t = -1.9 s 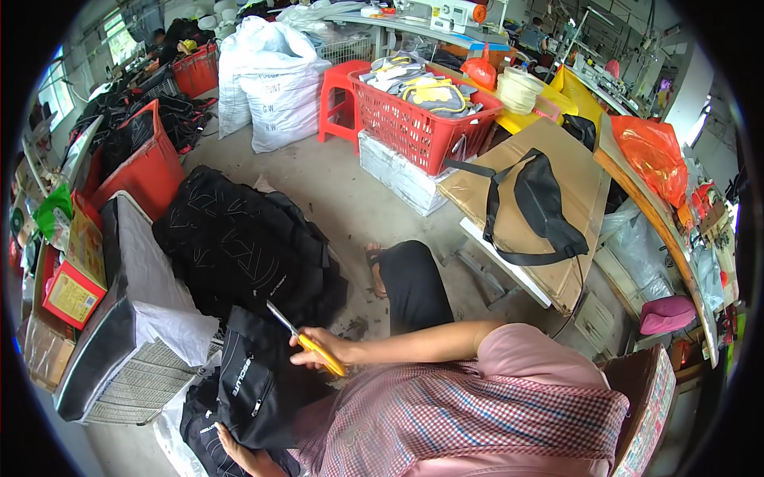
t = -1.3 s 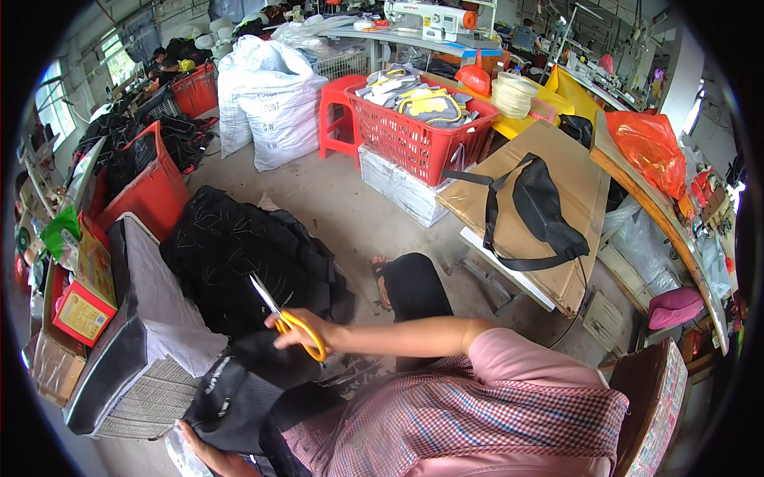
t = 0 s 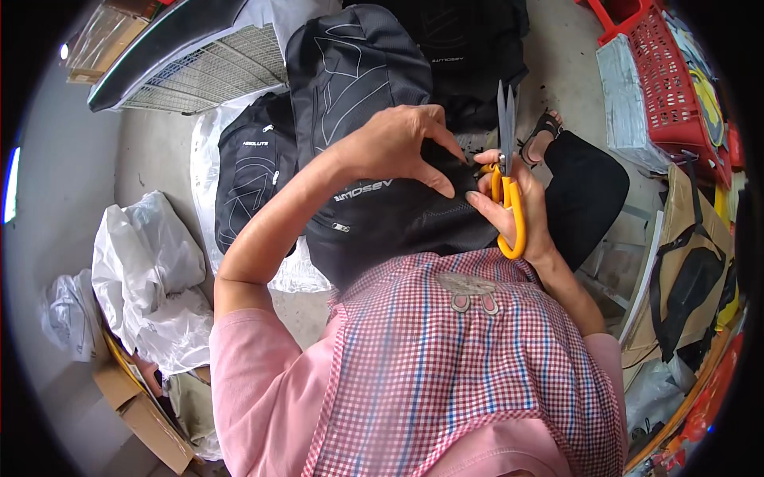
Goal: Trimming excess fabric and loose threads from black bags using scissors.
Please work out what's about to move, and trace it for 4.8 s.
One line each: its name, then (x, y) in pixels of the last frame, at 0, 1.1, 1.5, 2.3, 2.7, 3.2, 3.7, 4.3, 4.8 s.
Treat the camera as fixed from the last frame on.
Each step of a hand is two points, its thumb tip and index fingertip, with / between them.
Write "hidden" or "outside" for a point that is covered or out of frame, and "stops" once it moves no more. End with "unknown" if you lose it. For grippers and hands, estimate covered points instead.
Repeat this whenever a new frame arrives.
yellow-handled scissors: (506, 176) (504, 207) (505, 204) (543, 129) (486, 131) (495, 142) (491, 150) (529, 113) (534, 120)
black printed bag panel: (372, 155) (382, 165) (383, 155) (383, 143) (245, 96) (253, 152) (286, 162) (258, 158) (258, 158)
black printed bag panel: (460, 42) (460, 42) (460, 42) (460, 42) (460, 42) (460, 42) (460, 42) (460, 42) (440, 44)
left hand: (440, 185)/(444, 156) (446, 173)/(444, 160) (452, 175)/(447, 162) (256, 94)/(264, 100) (114, 96)/(124, 88) (177, 202)/(180, 198) (243, 216)/(219, 228) (277, 79)/(277, 66) (407, 70)/(397, 64)
right hand: (474, 200)/(478, 161) (479, 226)/(495, 191) (480, 224)/(489, 195) (524, 137)/(510, 113) (483, 121)/(463, 121) (499, 124)/(472, 130) (492, 140)/(470, 143) (512, 112)/(504, 108) (518, 122)/(512, 114)

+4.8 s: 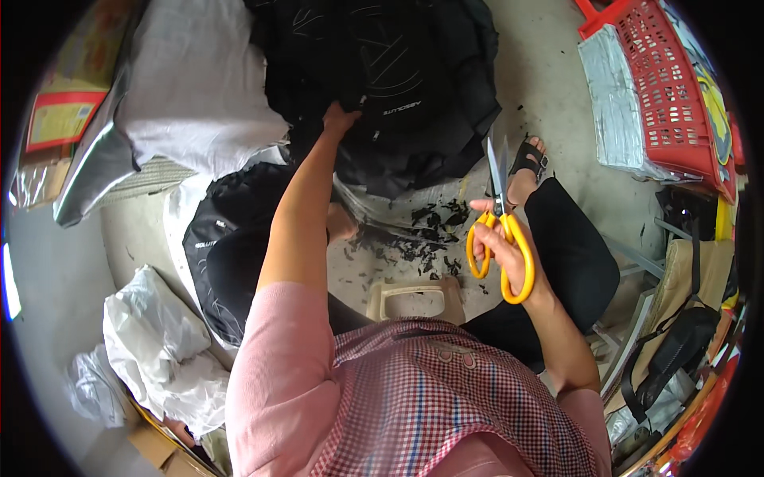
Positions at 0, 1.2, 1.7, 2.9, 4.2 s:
yellow-handled scissors: (500, 219) (498, 393) (504, 397) (494, 371) (414, 324)
black printed bag panel: (388, 78) (339, 472) (363, 457) outside (285, 409)
left hand: (357, 115)/(346, 108) (379, 371)/(374, 332) (393, 381)/(386, 363) (389, 371)/(380, 373) (340, 348)/(311, 332)
right hand: (478, 232)/(472, 210) (453, 399)/(458, 386) (464, 394)/(478, 368) (453, 383)/(483, 352) (382, 335)/(370, 312)

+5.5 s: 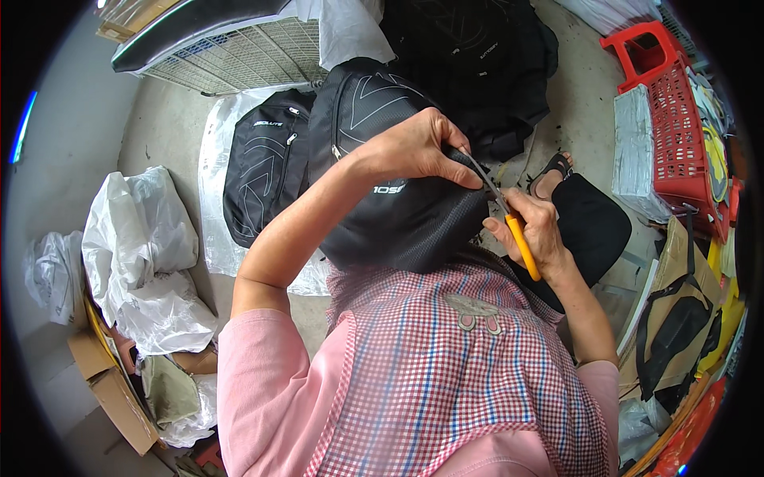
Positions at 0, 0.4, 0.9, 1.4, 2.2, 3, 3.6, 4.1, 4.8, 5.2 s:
yellow-handled scissors: (509, 215) (504, 206) (511, 214) (509, 122) (496, 163) (503, 168) (510, 172) (555, 148) (556, 153) (607, 138)
black printed bag panel: (394, 173) (389, 173) (317, 171) (215, 125) (272, 179) (181, 133) (277, 160) (280, 151) stops
black printed bag panel: (466, 48) (466, 48) (466, 48) (466, 48) (466, 48) (466, 48) (466, 48) (466, 48) (458, 24) (473, 99)
left hand: (475, 187)/(470, 180) (467, 67)/(441, 51) (330, 42)/(325, 46) (428, 1)/(421, 2) (235, 247)/(229, 249) (135, 161)/(144, 147) (265, 222)/(241, 217) (419, 68)/(418, 70) (451, 61)/(444, 62) (492, 72)/(500, 63)
right hand: (486, 222)/(494, 193) (481, 228)/(484, 212) (482, 247)/(475, 208) (499, 113)/(480, 102) (490, 154)/(472, 151) (497, 159)/(480, 157) (495, 170)/(487, 166) (544, 147)/(534, 136) (544, 159)/(536, 141) (564, 136)/(580, 97)

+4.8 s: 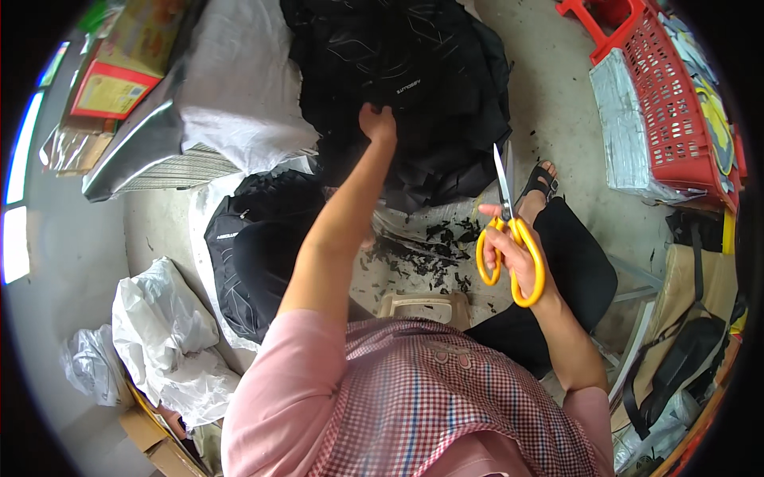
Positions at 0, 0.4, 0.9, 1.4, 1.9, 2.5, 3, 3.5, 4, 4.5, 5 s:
yellow-handled scissors: (509, 223) (540, 259) (460, 343) (466, 387) (463, 381) (599, 375) (391, 297) (426, 283) (414, 307) (442, 305) (442, 308)
black printed bag panel: (382, 66) (329, 283) (351, 382) (340, 374) (349, 371) (315, 249) (270, 259) (291, 281) (330, 297) (328, 292) (335, 287)
left hand: (393, 107)/(386, 109) (367, 211)/(369, 200) (391, 359)/(380, 336) (379, 367)/(375, 348) (380, 369)/(373, 356) (160, 235)/(186, 212) (190, 265)/(196, 239) (221, 307)/(224, 282) (370, 290)/(370, 267) (382, 306)/(372, 294) (385, 301)/(372, 292)
right hand: (492, 238)/(483, 210) (477, 265)/(489, 220) (411, 375)/(409, 319) (427, 401)/(440, 354) (415, 409)/(445, 348) (510, 316)/(597, 319) (363, 317)/(360, 287) (392, 309)/(386, 270) (387, 321)/(380, 289) (436, 308)/(418, 281) (433, 311)/(426, 291)

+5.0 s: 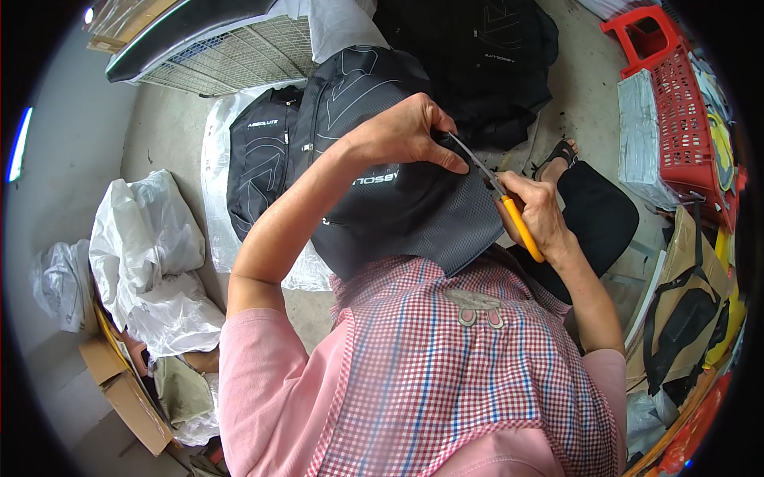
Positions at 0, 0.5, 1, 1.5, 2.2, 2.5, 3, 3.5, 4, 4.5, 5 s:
yellow-handled scissors: (504, 198) (509, 184) (532, 186) (491, 166) (502, 168) (543, 144) (558, 152) (564, 143) (607, 126) (594, 170) (563, 208)
black printed bag panel: (392, 167) (389, 159) (374, 162) (154, 171) (270, 159) (257, 222) stops
black printed bag panel: (495, 42) (495, 42) (495, 42) (495, 42) (495, 42) (495, 42) (486, 46) (489, 44) (506, 157) (448, 210) (435, 196)
left hand: (462, 169)/(447, 161) (470, 181)/(467, 157) (353, 55)/(349, 66) (69, 95)/(77, 90) (233, 227)/(220, 229) (277, 99)/(278, 88) (455, 84)/(441, 81) (484, 15)/(482, 14) (527, 55)/(540, 48) (502, 155)/(493, 114) (507, 140)/(490, 110)
right hand: (494, 202)/(492, 177) (490, 206)/(493, 190) (507, 208)/(504, 178) (479, 162)/(463, 157) (489, 170)/(477, 163) (528, 142)/(517, 136) (549, 151)/(533, 145) (543, 152)/(546, 125) (554, 153)/(572, 96) (533, 211)/(550, 139) (510, 249)/(542, 162)

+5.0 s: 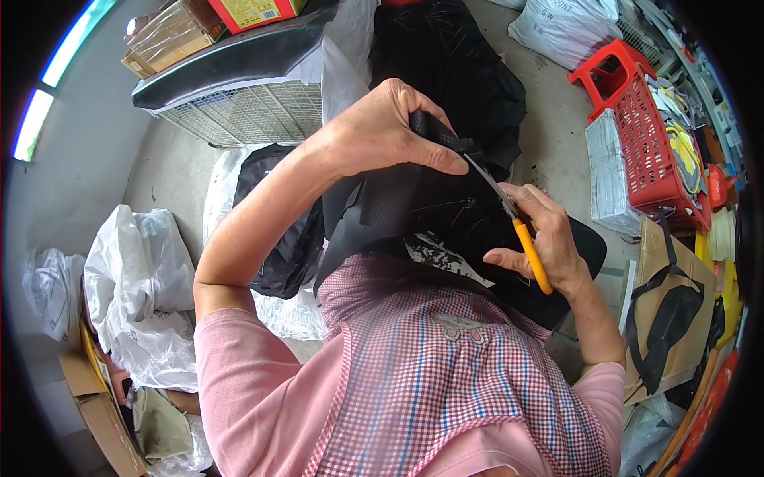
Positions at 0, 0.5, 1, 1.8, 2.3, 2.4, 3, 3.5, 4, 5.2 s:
yellow-handled scissors: (517, 221) (516, 213) (510, 176) (468, 204) (472, 208) (479, 209) (497, 236) (493, 242) (499, 236) (490, 244)
black printed bag panel: (412, 203) (416, 198) (427, 178) (369, 205) (388, 215) stops
left hand: (462, 168)/(451, 151) (462, 167)/(449, 156) (435, 122)/(423, 125) (281, 240)/(296, 231) (392, 232)/(397, 203) (438, 227)/(443, 200) (452, 219)/(440, 219) (452, 222)/(445, 222) (455, 226)/(454, 222) (394, 130)/(380, 131)
right hand: (478, 260)/(496, 189) (479, 239)/(498, 198) (492, 184)/(511, 150) (445, 226)/(450, 201) (451, 228)/(452, 200) (451, 227)/(452, 197) (479, 241)/(479, 208) (476, 249)/(480, 222) (477, 251)/(483, 224) (470, 260)/(476, 239)

